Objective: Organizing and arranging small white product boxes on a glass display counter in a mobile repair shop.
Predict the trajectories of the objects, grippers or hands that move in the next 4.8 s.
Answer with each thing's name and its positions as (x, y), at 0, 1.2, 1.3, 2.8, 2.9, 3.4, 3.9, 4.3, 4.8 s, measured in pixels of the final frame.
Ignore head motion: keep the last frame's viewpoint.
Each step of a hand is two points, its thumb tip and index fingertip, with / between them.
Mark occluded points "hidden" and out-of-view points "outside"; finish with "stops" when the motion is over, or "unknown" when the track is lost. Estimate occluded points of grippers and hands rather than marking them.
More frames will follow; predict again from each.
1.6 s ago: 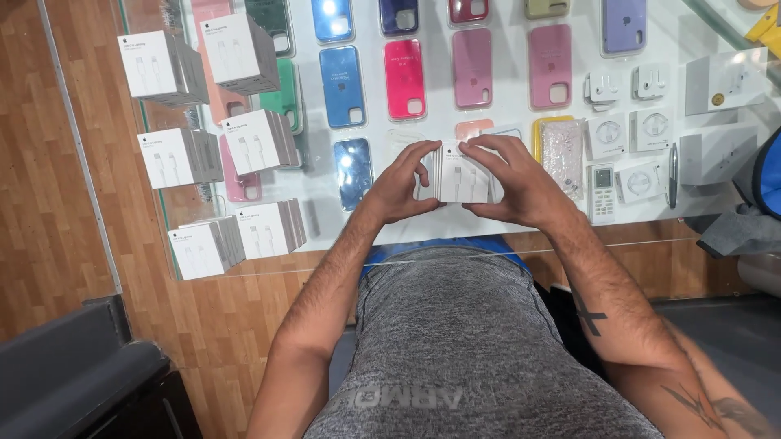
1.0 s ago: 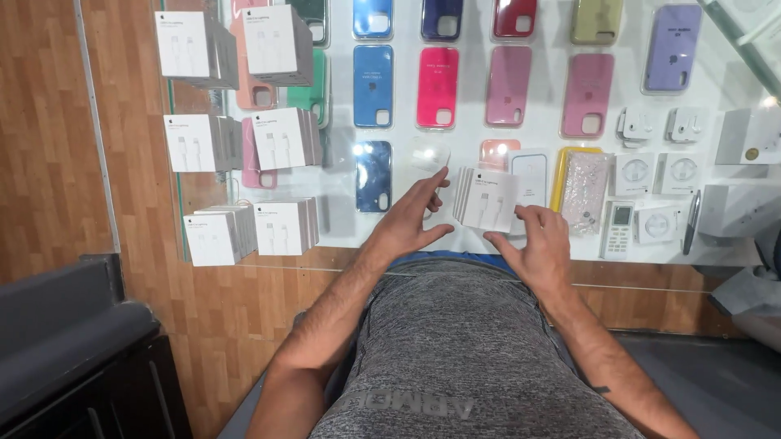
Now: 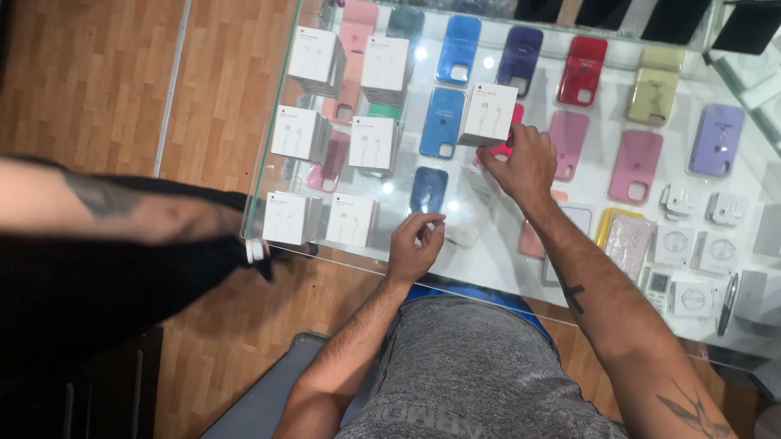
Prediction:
stack of white cable boxes: (488, 115) (465, 77) stops
white cable box: hidden hidden hidden outside outside (719, 237) (697, 240) (683, 263) (641, 286)
left hand: (439, 226)/(442, 217) (439, 238)/(442, 228) (440, 239)/(443, 228) (615, 269)/(607, 250) (617, 267)/(611, 251) (669, 276)/(659, 238) (687, 267)/(701, 211) (670, 289)/(685, 220) (664, 311)/(674, 236)
right hand: (481, 152)/(507, 138) (483, 156)/(491, 145) (492, 171)/(498, 161) outside outside outside outside outside (672, 303)/(684, 272)

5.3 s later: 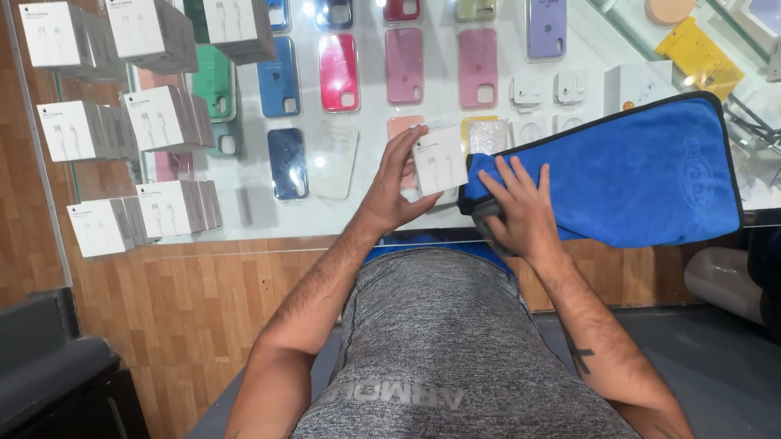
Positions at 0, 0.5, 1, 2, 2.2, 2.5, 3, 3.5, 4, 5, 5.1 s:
white cable box: (439, 161) (406, 148) stops
white cable box: outside outside outside (481, 187) (455, 180) (467, 165) (510, 156) (519, 186) (534, 162) (563, 148) (564, 151)
blue and gray microfiber cloth: (610, 177) (689, 171) (686, 170) (686, 170) (653, 166) (669, 168) (682, 154) (696, 159) (728, 171) (683, 178) (691, 177)
left hand: (441, 192)/(419, 125) (404, 175)/(394, 111) (420, 181)/(384, 127) (465, 157)/(500, 141) (439, 152)/(475, 130) (453, 143)/(482, 115) (475, 128)/(534, 122) (526, 148)/(555, 135) (547, 134)/(576, 121) (551, 150)/(554, 97) (559, 155)/(562, 101)
right hand: (489, 212)/(482, 171) (562, 185)/(564, 140) outside (507, 214)/(513, 153) (537, 196)/(542, 152) (590, 159)/(585, 170) (512, 205)/(506, 173) (581, 160)/(563, 132) (598, 190)/(595, 160) (608, 176)/(593, 180) (625, 162)/(621, 181)

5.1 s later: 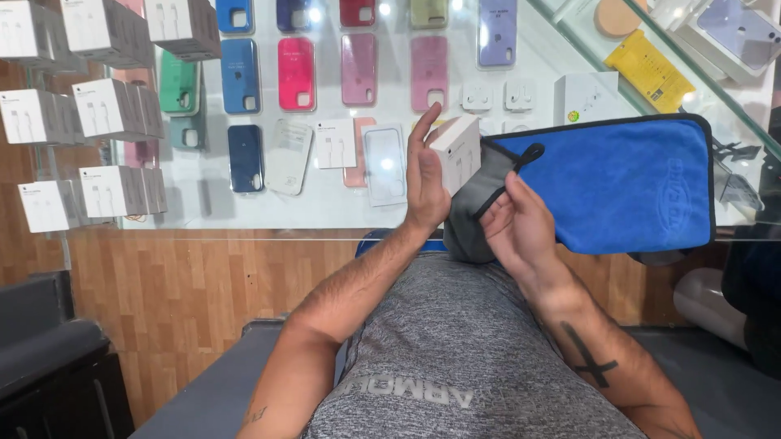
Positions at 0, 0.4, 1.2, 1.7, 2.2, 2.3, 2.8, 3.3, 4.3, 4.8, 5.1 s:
white cable box: (456, 154) (393, 180) (353, 191) (330, 143) stops
white cable box: hidden hidden hidden hidden hidden hidden hidden outside (579, 124) (448, 138) (467, 110)
left hand: (421, 154)/(435, 104) (352, 159)/(386, 143) (315, 175)/(331, 160) (318, 179)/(290, 142) (325, 173)/(302, 145) (323, 172)/(305, 148) (309, 182)/(287, 146) (375, 195)/(361, 186) (435, 203)/(428, 192) (433, 194)/(425, 177) (417, 192)/(403, 165)
right hand: (512, 167)/(504, 184) (621, 142)/(636, 132) (363, 214)/(346, 176) (341, 171)/(323, 129) (335, 172)/(326, 133) (334, 171)/(327, 127) (423, 169)/(436, 133) outside unknown

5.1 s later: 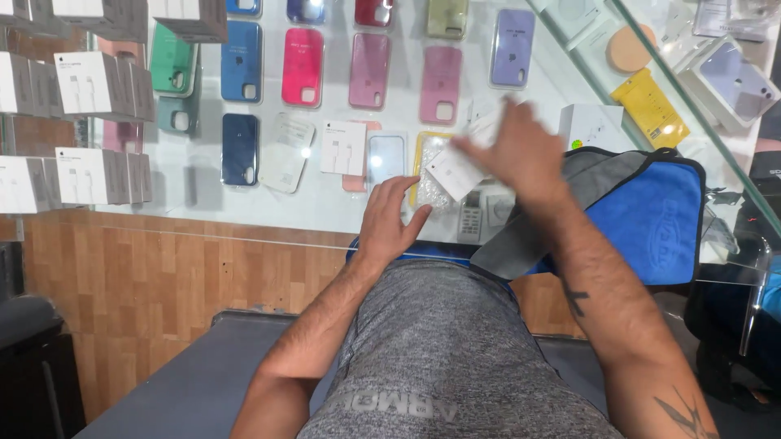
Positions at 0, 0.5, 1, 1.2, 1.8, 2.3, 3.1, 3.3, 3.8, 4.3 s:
white cable box: (455, 172) (454, 166) (463, 161) (468, 169) (470, 187) (484, 175) (471, 202) (475, 202) (476, 185) (479, 186)
white cable box: (488, 127) (532, 117) stops
blue and gray microfiber cloth: (604, 217) (604, 217) (601, 216) (604, 210) (608, 220) (605, 220) (616, 221) stops
left hand: (429, 205)/(418, 177) (464, 202)/(421, 148) (461, 192)/(434, 142) (463, 203)/(442, 146) (454, 205)/(468, 162) (442, 178)/(481, 145) (445, 199)/(474, 175) (449, 200)/(479, 180) (453, 190)/(475, 162) (460, 195)/(469, 157)
right hand: (453, 137)/(507, 98) (544, 109)/(593, 79) (628, 173)/(633, 172) (618, 187)/(620, 177) (507, 201)/(499, 189) (473, 217)/(464, 205) (519, 188)/(519, 198) (521, 188)/(520, 199) (501, 194)/(506, 172) (510, 192)/(509, 175)

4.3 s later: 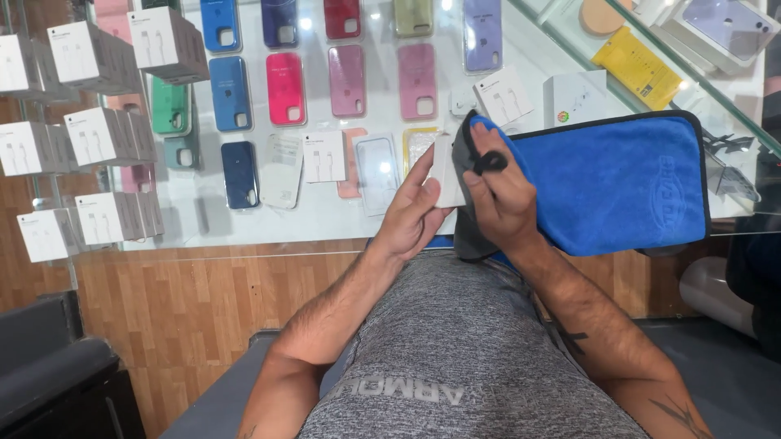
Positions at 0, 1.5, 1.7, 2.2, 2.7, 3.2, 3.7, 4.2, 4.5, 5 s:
white cable box: (447, 171) (449, 161) (452, 171) (441, 169) (397, 189) (318, 158) stops
white cable box: (503, 96) (503, 96) (503, 96) (503, 96) (503, 96) (503, 96) (503, 96) (503, 96) (505, 100) (465, 161)
blue and gray microfiber cloth: (588, 183) (594, 185) (592, 186) (579, 187) (564, 197) (572, 194) (584, 186) (597, 182) (626, 179) (581, 183)
left hand: (429, 182)/(437, 145) (466, 189)/(432, 126) (466, 204)/(439, 132) (439, 193)/(423, 143) (411, 210)/(368, 166) (336, 164)/(287, 147) (360, 159)/(308, 136) (502, 140)/(467, 80) (504, 133)/(479, 81) (462, 195)/(452, 120)
right hand: (468, 171)/(466, 155) (477, 168)/(471, 161) (487, 158)/(480, 158) (470, 176)/(476, 164) (442, 202)/(448, 195) (461, 194)/(466, 189) (466, 194)/(470, 188) (640, 165)/(624, 159) (719, 184)/(691, 146) (497, 166)/(507, 152)

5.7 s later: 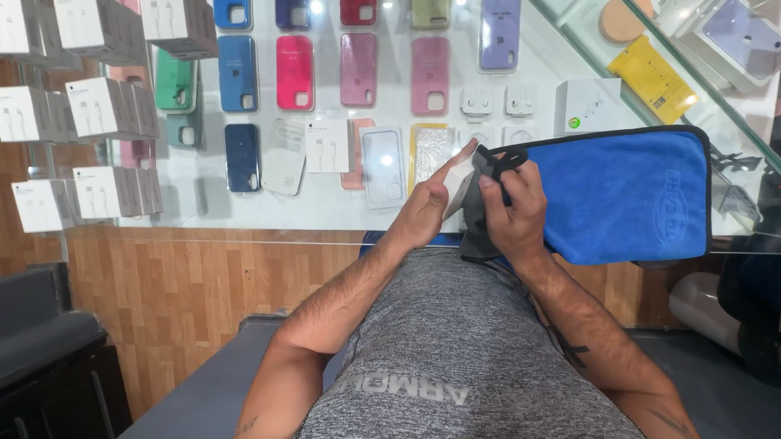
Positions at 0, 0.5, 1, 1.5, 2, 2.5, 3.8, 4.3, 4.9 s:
white cable box: (459, 185) (457, 201) (446, 184) (446, 190) (446, 170) (447, 151) (433, 162) (445, 163) (408, 182)
left hand: (433, 184)/(478, 141) (426, 193)/(481, 165) (401, 176)/(463, 147) (403, 154)/(455, 128) (419, 130)/(467, 144) (408, 145)/(471, 144) (421, 160)/(437, 154) (446, 170)/(443, 150) (414, 194)/(410, 174)
right hand: (484, 173)/(486, 184) (486, 184)/(488, 182) (503, 178)/(502, 189) (454, 191)/(446, 176) (444, 199)/(435, 181) (443, 206)/(435, 177) (480, 181)/(474, 168) (494, 176)/(487, 181) (647, 121)/(689, 97)

